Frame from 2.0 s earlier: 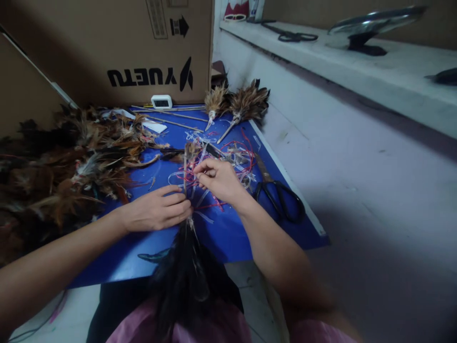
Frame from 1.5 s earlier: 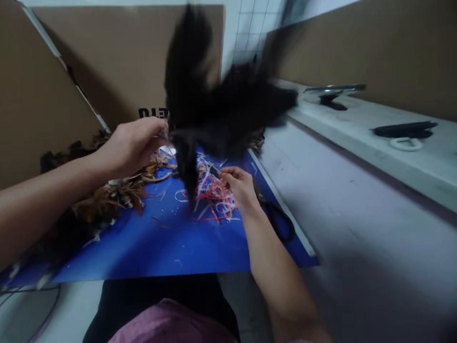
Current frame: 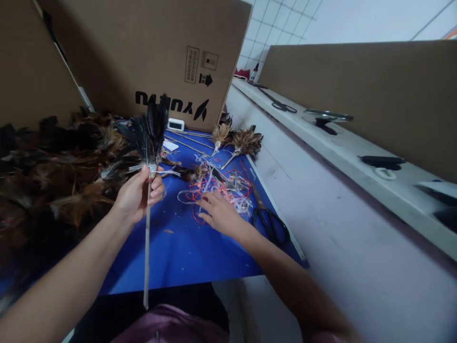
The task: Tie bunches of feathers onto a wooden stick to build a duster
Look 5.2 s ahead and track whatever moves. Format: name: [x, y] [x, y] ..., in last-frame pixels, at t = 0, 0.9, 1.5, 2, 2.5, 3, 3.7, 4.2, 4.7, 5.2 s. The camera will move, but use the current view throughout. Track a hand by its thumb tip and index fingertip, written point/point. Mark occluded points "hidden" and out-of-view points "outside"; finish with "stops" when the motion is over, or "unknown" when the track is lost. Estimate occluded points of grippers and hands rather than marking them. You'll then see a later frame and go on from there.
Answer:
feather duster on wooden stick: [151, 171] [94, 155] [1, 147] [27, 147] [71, 138] [67, 145] [85, 150] [123, 163] [151, 174] [155, 174]
tangle of pink and white strings: [223, 191] [220, 179] stops
small black feather tuft: hidden hidden hidden [126, 167] [126, 167] [134, 151] [178, 137] [175, 140] hidden hidden
left hand: [151, 166]/[162, 172] [78, 147]/[107, 150] outside/[28, 142] [2, 137]/[49, 144] [52, 131]/[89, 137] [47, 139]/[84, 143] [70, 143]/[99, 148] [125, 158]/[136, 164] [153, 172]/[155, 180] [163, 180]/[162, 186]
right hand: [200, 213]/[196, 204] [190, 191]/[188, 183] [139, 167]/[127, 163] [152, 165]/[150, 166] [148, 166]/[140, 161] [143, 155]/[139, 154] [166, 158]/[169, 160] [171, 170]/[170, 170] [168, 165]/[159, 169] [161, 175]/[155, 178]

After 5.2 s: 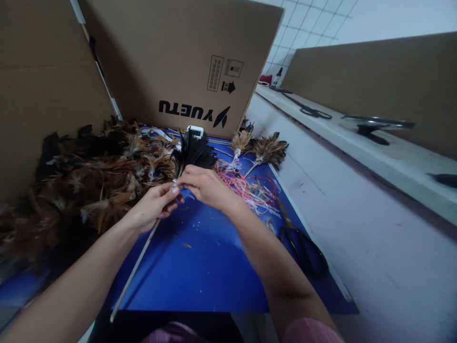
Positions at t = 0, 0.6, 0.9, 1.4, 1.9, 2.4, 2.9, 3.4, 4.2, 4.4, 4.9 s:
feather duster on wooden stick: [176, 184] [170, 179] [174, 178] [176, 180] [175, 181] [181, 196] [178, 202] [185, 195] [185, 200] [185, 197] [183, 192]
orange-brown feather tuft: [181, 174] [177, 161] [181, 162] [183, 166] [184, 165] hidden hidden hidden hidden hidden hidden
dark brown and black feather tuft: hidden hidden hidden hidden hidden hidden hidden hidden [141, 166] [135, 161] [155, 111]
left hand: [184, 190]/[183, 196] [174, 180]/[178, 191] [177, 181]/[180, 190] [180, 184]/[182, 191] [179, 185]/[180, 195] [188, 198]/[184, 205] [189, 196]/[186, 204] [188, 192]/[188, 206] [191, 195]/[189, 207] [190, 194]/[189, 206] [186, 190]/[188, 205]
right hand: [183, 185]/[176, 188] [201, 163]/[199, 155] [175, 177]/[181, 181] [174, 179]/[179, 184] [179, 175]/[182, 175] [117, 163]/[115, 157] [127, 167]/[121, 165] [149, 145]/[144, 142] [149, 177]/[147, 176] [144, 169]/[144, 168] [147, 131]/[154, 133]

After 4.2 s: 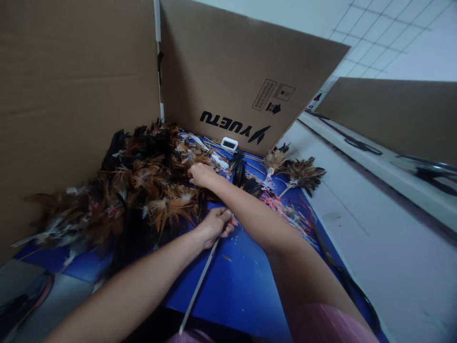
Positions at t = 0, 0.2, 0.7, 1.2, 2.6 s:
feather duster on wooden stick: [231, 212] [233, 209] [233, 204] [234, 203] [237, 203]
dark brown and black feather tuft: [187, 170] [184, 164] [232, 126] [270, 191] [258, 194]
left hand: [239, 208]/[234, 219] [239, 207]/[235, 219] [236, 203]/[236, 217] [238, 202]/[237, 210] [243, 205]/[235, 215]
right hand: [192, 181]/[190, 179] [192, 173]/[190, 172] [218, 143]/[224, 145] [257, 200]/[257, 202] [242, 209]/[244, 215]

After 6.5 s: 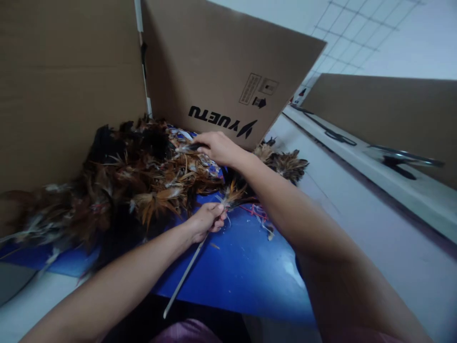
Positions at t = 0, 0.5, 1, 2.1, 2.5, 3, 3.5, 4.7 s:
long black feather bunch: [116, 240] [113, 252] [113, 182] [166, 178] [179, 176] stops
tan feather tuft: hidden hidden hidden [174, 174] [201, 157] [238, 194] [234, 201] [231, 196]

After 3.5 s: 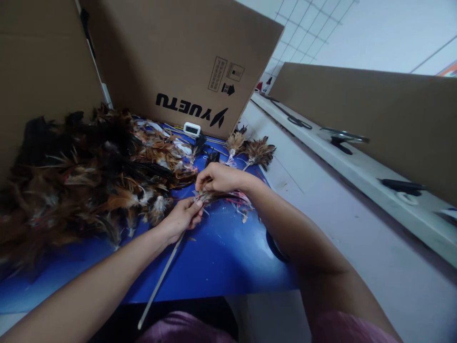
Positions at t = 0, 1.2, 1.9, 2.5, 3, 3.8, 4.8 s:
tan feather tuft: [206, 192] [202, 187] [196, 179] hidden hidden hidden hidden
right hand: [207, 189]/[197, 192] [206, 176]/[199, 179] [204, 199]/[202, 199] [203, 201]/[204, 201] [203, 203]/[204, 202] stops

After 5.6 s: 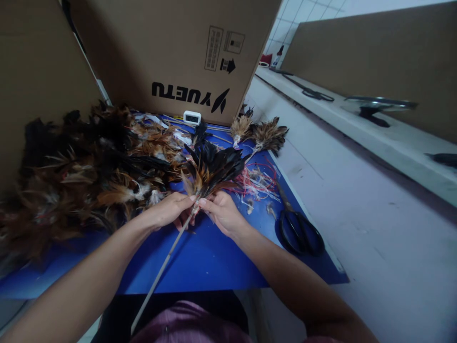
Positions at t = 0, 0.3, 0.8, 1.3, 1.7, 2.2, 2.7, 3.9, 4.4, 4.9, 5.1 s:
gray-brown feather tuft: hidden hidden [130, 214] [130, 214] [130, 214] [130, 214] [130, 214] [123, 220] [118, 211] [154, 186] [168, 180]
left hand: [203, 196]/[196, 216] [203, 195]/[199, 212] [200, 195]/[199, 208] [197, 203]/[195, 212] [201, 209]/[198, 212] [203, 211]/[200, 214] [205, 214]/[204, 215] unknown
right hand: [200, 202]/[198, 196] [200, 200]/[200, 194] [198, 200]/[202, 196] [198, 203]/[200, 199] [198, 204]/[201, 201] [199, 205]/[206, 210] [198, 206]/[207, 211] [109, 234]/[117, 236] [109, 232]/[115, 227] [132, 195]/[151, 195] [151, 196]/[170, 190]

